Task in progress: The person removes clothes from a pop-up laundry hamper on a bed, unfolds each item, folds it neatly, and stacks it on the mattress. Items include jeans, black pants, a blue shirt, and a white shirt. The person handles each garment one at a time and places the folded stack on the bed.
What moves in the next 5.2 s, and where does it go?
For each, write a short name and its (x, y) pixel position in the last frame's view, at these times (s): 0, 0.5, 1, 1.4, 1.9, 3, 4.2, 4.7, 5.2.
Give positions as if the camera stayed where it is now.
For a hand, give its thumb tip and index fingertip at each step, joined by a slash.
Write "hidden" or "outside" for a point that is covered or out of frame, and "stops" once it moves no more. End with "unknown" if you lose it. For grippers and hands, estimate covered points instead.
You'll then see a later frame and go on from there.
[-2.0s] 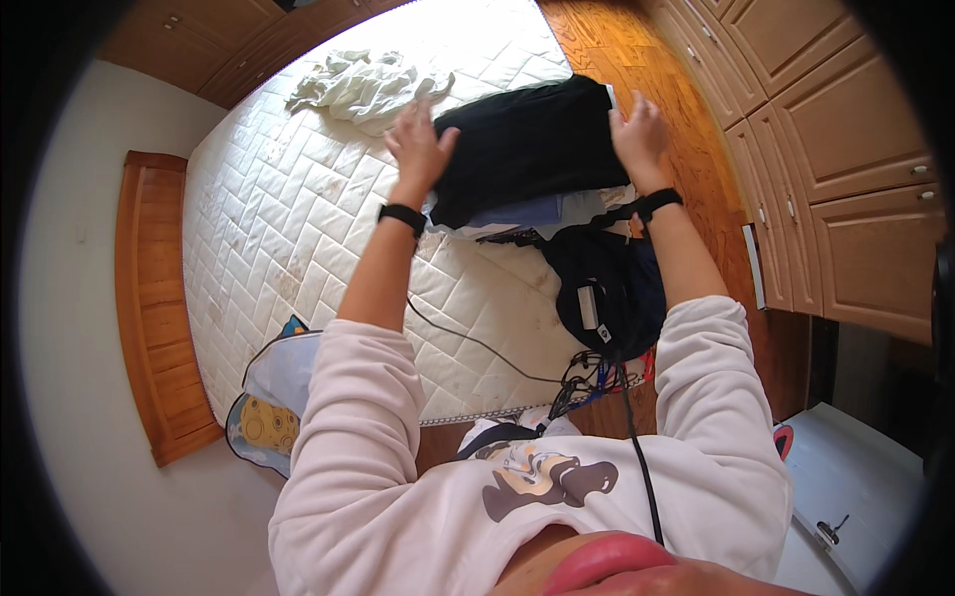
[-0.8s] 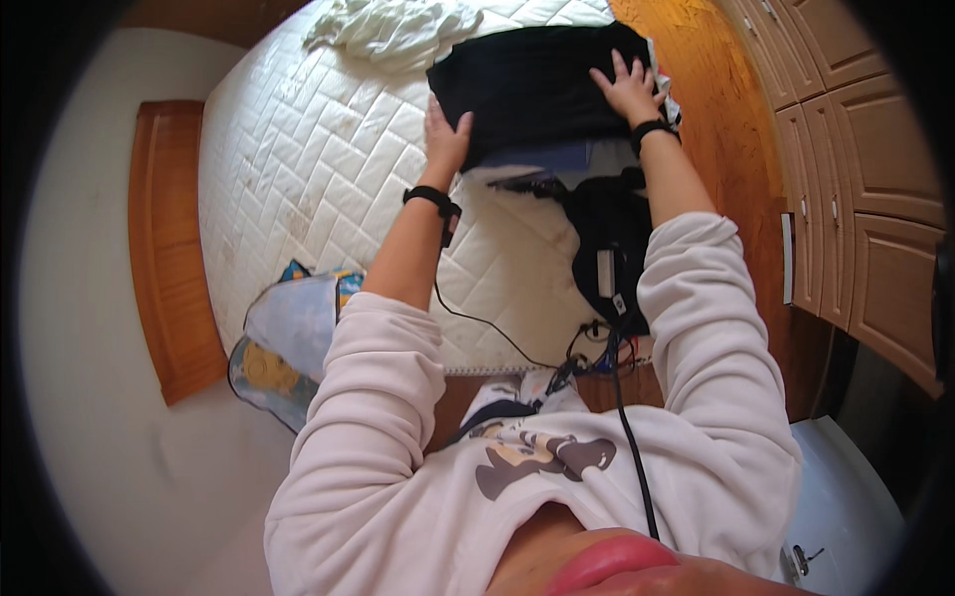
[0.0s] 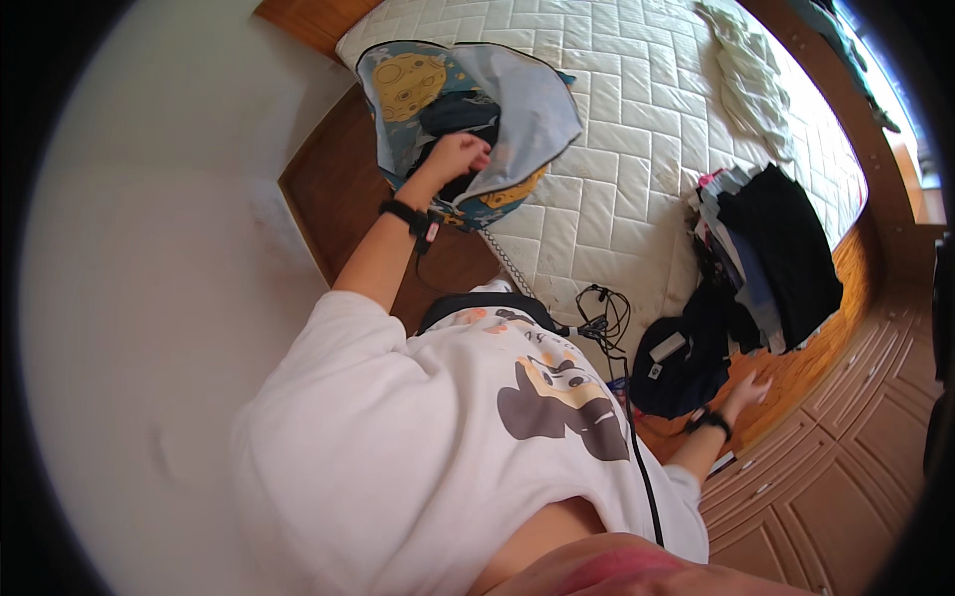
black garment: hidden hidden hidden hidden (434, 86) (636, 170) (651, 173) (657, 238) (635, 261)
blue shirt: (460, 115) (460, 115) (460, 120) (457, 106) (389, 105) (446, 86) (503, 191) stops
left hand: (481, 146)/(487, 149) (489, 145)/(475, 137) (475, 142)/(473, 143) (475, 116)/(467, 118) (361, 36)/(378, 33) (366, 21)/(390, 19) (677, 73)/(693, 60) (578, 120)/(595, 116) (563, 132)/(578, 127)
right hand: (757, 368)/(774, 373) (692, 452)/(708, 458) (681, 440)/(700, 444) (709, 352)/(724, 350) (715, 316)/(729, 307) (718, 194)/(753, 145) (712, 253)/(708, 238) (784, 230)/(779, 203) (748, 329)/(769, 300)

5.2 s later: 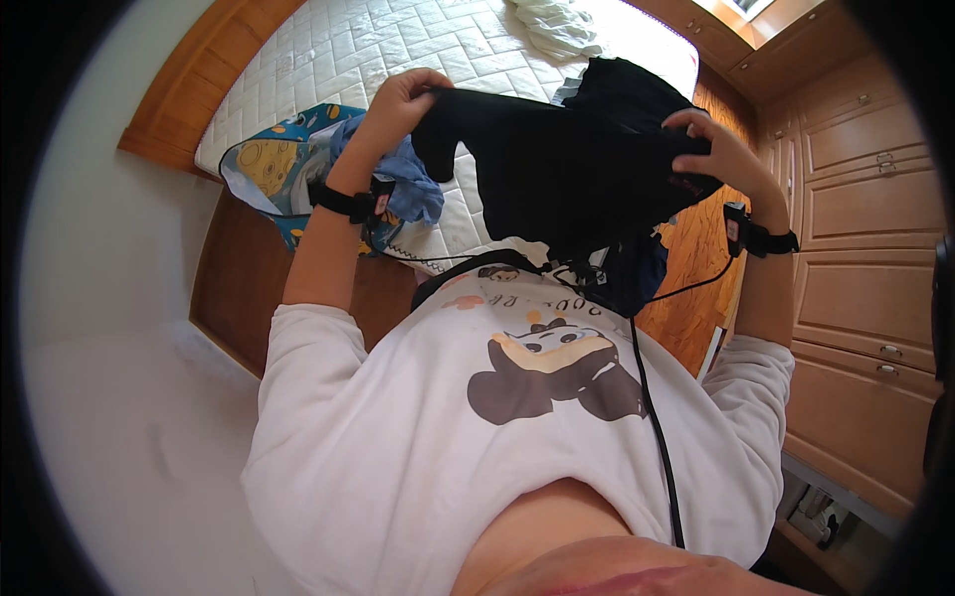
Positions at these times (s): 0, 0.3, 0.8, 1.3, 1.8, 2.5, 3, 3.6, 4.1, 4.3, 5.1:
black garment: (555, 164) (532, 149) (571, 159) (554, 173) (572, 162) (577, 157) (577, 152) (610, 224) (614, 186) (615, 135) (658, 124)
left hand: (439, 94)/(450, 85) (405, 71)/(418, 63) (449, 116)/(484, 119) (445, 106)/(453, 112) (422, 100)/(437, 88) (448, 96)/(459, 99) (469, 74)/(487, 80) (563, 192)/(575, 136) (575, 131)/(583, 119) (603, 73)/(607, 65) (642, 139)/(655, 95)
right hand: (676, 161)/(676, 133) (694, 182)/(691, 174) (654, 191)/(637, 178) (687, 180)/(682, 176) (707, 193)/(707, 180) (695, 182)/(695, 178) (689, 156)/(676, 155) (629, 221)/(625, 207) (650, 198)/(654, 176) (645, 159)/(648, 150) (662, 134)/(688, 123)

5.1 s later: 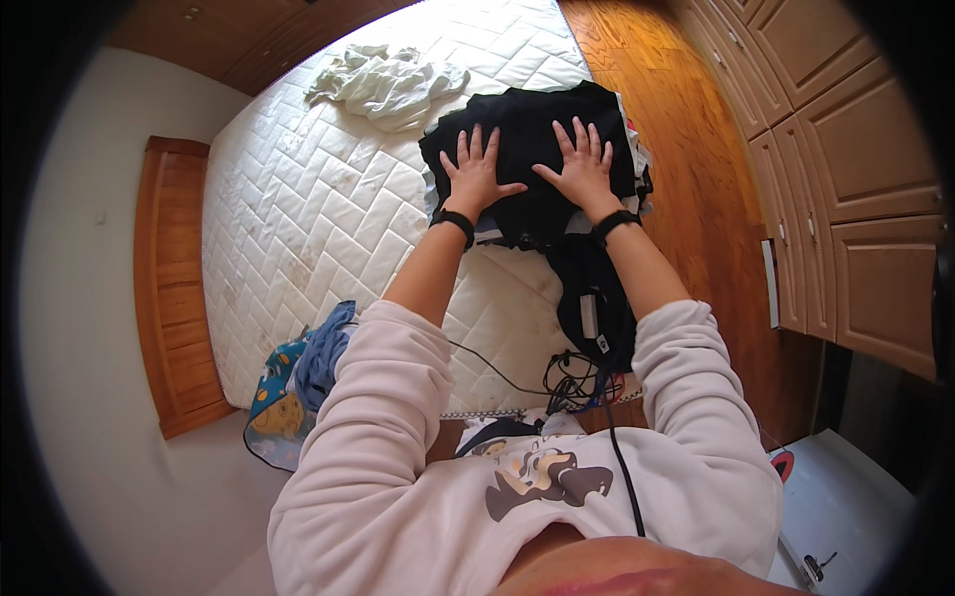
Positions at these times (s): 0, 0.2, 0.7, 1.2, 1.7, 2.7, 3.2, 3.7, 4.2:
blue shirt: (325, 358) (325, 358) (325, 358) (325, 358) (325, 358) (280, 433) (350, 419) (426, 407) (487, 430)
left hand: (523, 193)/(497, 128) (524, 191)/(493, 128) (462, 228)/(436, 188) (358, 359)/(337, 339) (323, 422)/(321, 415) (234, 409)/(239, 403) (295, 410)/(309, 397) (335, 324)/(342, 326) (405, 432)/(416, 402)
right hand: (539, 168)/(559, 123) (534, 170)/(557, 124) (537, 166)/(561, 124) (543, 168)/(553, 124) (651, 266)/(669, 243) (427, 385)/(413, 352) (364, 406)/(353, 393) (465, 389)/(456, 380) (518, 399)/(500, 378)

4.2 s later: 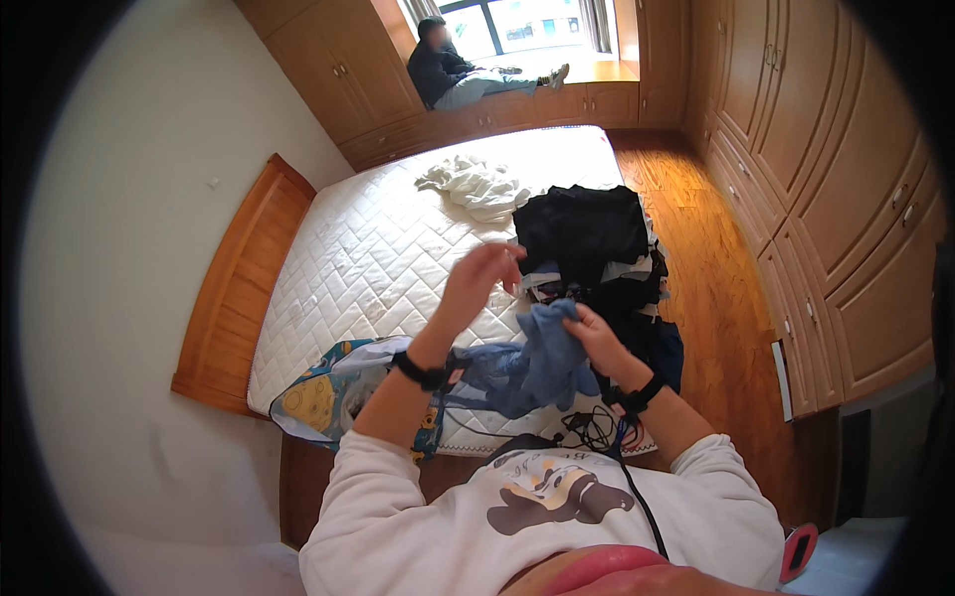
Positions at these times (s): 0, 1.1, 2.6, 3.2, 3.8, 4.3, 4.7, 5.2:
blue shirt: (534, 365) (511, 276) (490, 297) (450, 282) (489, 309) (479, 310) (467, 316) (451, 355)
left hand: (507, 263)/(516, 254) (431, 256)/(437, 237) (386, 249)/(420, 272) (416, 256)/(447, 235) (467, 292)/(465, 276) (383, 268)/(388, 252) (374, 298)/(378, 285) (358, 294)/(370, 269)
right hand: (564, 321)/(553, 309) (623, 118)/(594, 101) (585, 261)/(596, 215) (464, 304)/(465, 274) (464, 242)/(455, 232) (542, 219)/(540, 203) (548, 251)/(540, 243) (531, 387)/(518, 386)

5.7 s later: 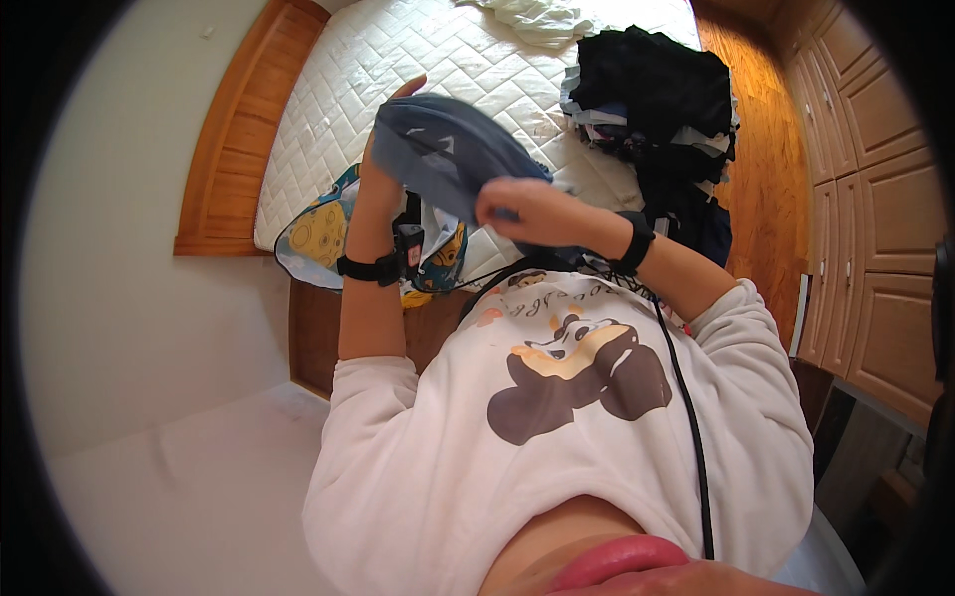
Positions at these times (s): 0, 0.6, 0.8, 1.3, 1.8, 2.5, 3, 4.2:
blue shirt: (455, 156) (479, 181) (478, 182) (483, 190) (513, 192) (515, 156) (502, 146) (601, 145)
left hand: (417, 118)/(422, 85) (492, 144)/(483, 87) (486, 145)/(491, 88) (465, 160)/(466, 111) (538, 176)/(552, 121) (394, 137)/(402, 111) (437, 74)/(431, 41) (502, 212)/(506, 200)
right hand: (493, 227)/(488, 221) (500, 189)/(492, 173) (516, 187)/(510, 174) (546, 150)/(535, 154) (516, 176)/(504, 184) (655, 83)/(647, 79) (530, 84)/(523, 72) (702, 17)/(676, 3)

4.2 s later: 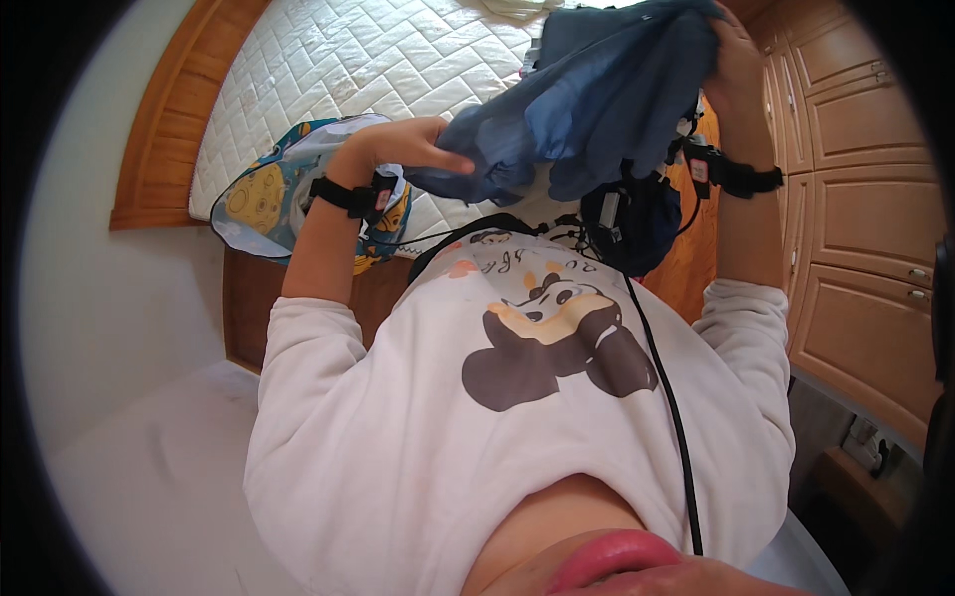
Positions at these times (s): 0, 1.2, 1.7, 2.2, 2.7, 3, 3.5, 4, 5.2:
blue shirt: (582, 107) (500, 128) (550, 147) (561, 142) (532, 168) (500, 153) (541, 116) (586, 124) (540, 69)
left hand: (465, 169)/(467, 158) (374, 83)/(403, 90) (477, 125)/(476, 83) (448, 101)/(460, 93) (449, 178)/(443, 174) (401, 92)/(399, 84) (437, 114)/(443, 76) (394, 90)/(375, 69) (512, 87)/(452, 15)
right hand: (707, 7)/outside (633, 86)/(647, 78) (570, 108)/(551, 93) (660, 86)/(628, 72) (602, 87)/(578, 98) (558, 88)/(573, 67) (595, 15)/outside (722, 83)/(717, 39) outside

